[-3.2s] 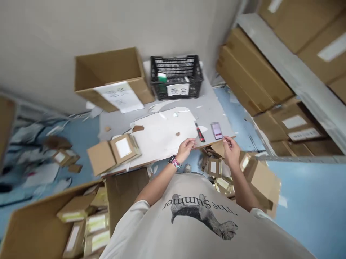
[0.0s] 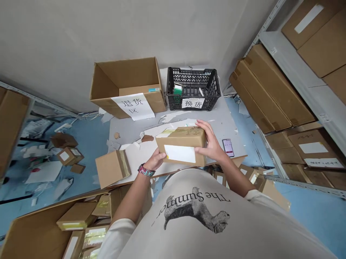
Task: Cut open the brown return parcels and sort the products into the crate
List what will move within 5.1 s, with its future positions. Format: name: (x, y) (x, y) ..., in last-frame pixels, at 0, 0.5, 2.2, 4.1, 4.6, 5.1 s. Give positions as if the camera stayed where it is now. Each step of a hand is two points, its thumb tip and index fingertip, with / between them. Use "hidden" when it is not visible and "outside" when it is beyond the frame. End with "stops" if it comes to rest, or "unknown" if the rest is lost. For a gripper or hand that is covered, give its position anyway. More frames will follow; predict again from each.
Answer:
small taped brown parcel with white label: (181, 146) (161, 144) (177, 151) (173, 149) stops
red and black utility knife: hidden hidden hidden hidden (206, 142) (183, 136)
left hand: (166, 153)/(172, 145) (151, 158)/(155, 140) (175, 173)/(170, 148) (167, 159)/(167, 146) (167, 162)/(169, 150) (166, 164)/(170, 153)
right hand: (193, 150)/(193, 125) (188, 142)/(187, 125) unknown

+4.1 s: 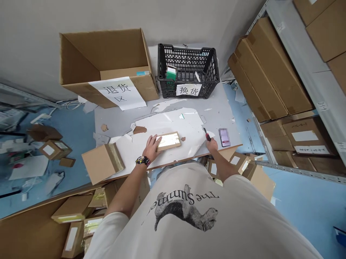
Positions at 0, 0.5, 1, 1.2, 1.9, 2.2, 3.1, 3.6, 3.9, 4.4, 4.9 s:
red and black utility knife: hidden (202, 133) (178, 128) (173, 131) (163, 141) (162, 140) (178, 135) (166, 141) (161, 142) (162, 142) (164, 142)
left hand: (161, 151)/(161, 138) (162, 155)/(164, 143) (161, 157)/(165, 145) (162, 157)/(165, 145) stops

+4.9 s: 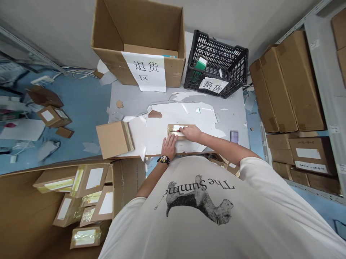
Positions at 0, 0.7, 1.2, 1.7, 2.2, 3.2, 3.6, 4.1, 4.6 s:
red and black utility knife: (179, 130) (187, 131) (198, 133) (204, 133) (212, 135) (206, 135) (204, 136) (202, 137) (202, 135)
left hand: (173, 147)/(177, 135) (173, 147)/(177, 136) (176, 147)/(177, 135) (175, 148)/(177, 135) (175, 148)/(176, 135) (187, 140)/(188, 132) (185, 139)/(188, 133) (188, 141)/(189, 134) (189, 140)/(189, 135)
right hand: (185, 132)/(182, 131) (192, 134)/(189, 132) (205, 136)/(199, 133) (212, 137)/(205, 135) (216, 139)/(213, 136) (208, 137)/(205, 137) (206, 139)/(203, 139) (203, 138)/(202, 140) (202, 136)/(200, 136)

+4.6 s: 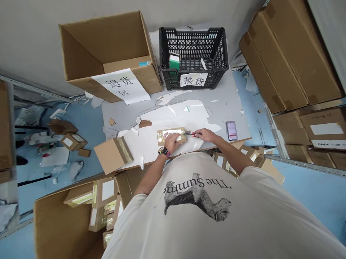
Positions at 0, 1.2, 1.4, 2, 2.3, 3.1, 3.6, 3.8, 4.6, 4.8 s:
left hand: (181, 142)/(181, 137) (179, 139)/(178, 134) (178, 139)/(178, 133) (174, 134)/(177, 129) (174, 134)/(179, 129) (174, 134)/(178, 127) stops
right hand: (195, 135)/(193, 136) (198, 133)/(194, 131) stops

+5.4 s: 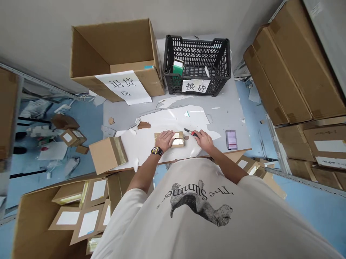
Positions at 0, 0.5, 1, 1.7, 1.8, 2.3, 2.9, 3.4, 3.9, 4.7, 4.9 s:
red and black utility knife: (192, 133) (187, 134) (161, 140) (146, 148) (147, 148) (150, 144) (156, 143) (149, 148) (151, 147) (151, 150) (147, 151)
left hand: (174, 138)/(176, 134) (174, 141)/(176, 140) (165, 147)/(168, 144) (148, 155)/(149, 154) (148, 155)/(150, 154) (151, 149)/(153, 149) (156, 146)/(159, 146) (147, 151)/(151, 146) (149, 149)/(154, 147) (147, 154)/(153, 151) (144, 154)/(149, 149)
right hand: (196, 136)/(194, 131) (187, 138)/(186, 134) (161, 145)/(164, 142) (161, 146)/(165, 141) (163, 147)/(165, 141) (165, 147)/(169, 139) (160, 146)/(165, 140) (164, 150)/(165, 143) (165, 150)/(164, 143) (166, 152)/(162, 144) (164, 150)/(165, 149)

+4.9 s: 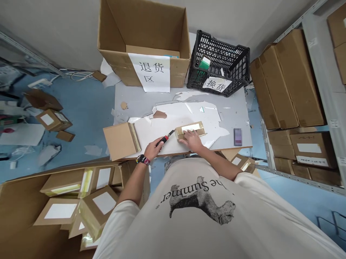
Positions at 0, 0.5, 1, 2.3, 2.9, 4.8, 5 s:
red and black utility knife: (165, 139) (166, 142) (168, 143) (169, 139) (166, 139) (169, 129) (168, 128)
left hand: (163, 141)/(165, 138) (166, 146)/(165, 139) (168, 146)/(169, 140) (167, 142)/(169, 135) (166, 140)/(166, 135) (170, 129)/(171, 133) (171, 129)/(173, 132)
right hand: (181, 139)/(182, 139) (187, 137)/(181, 125) (187, 132)/(180, 125) stops

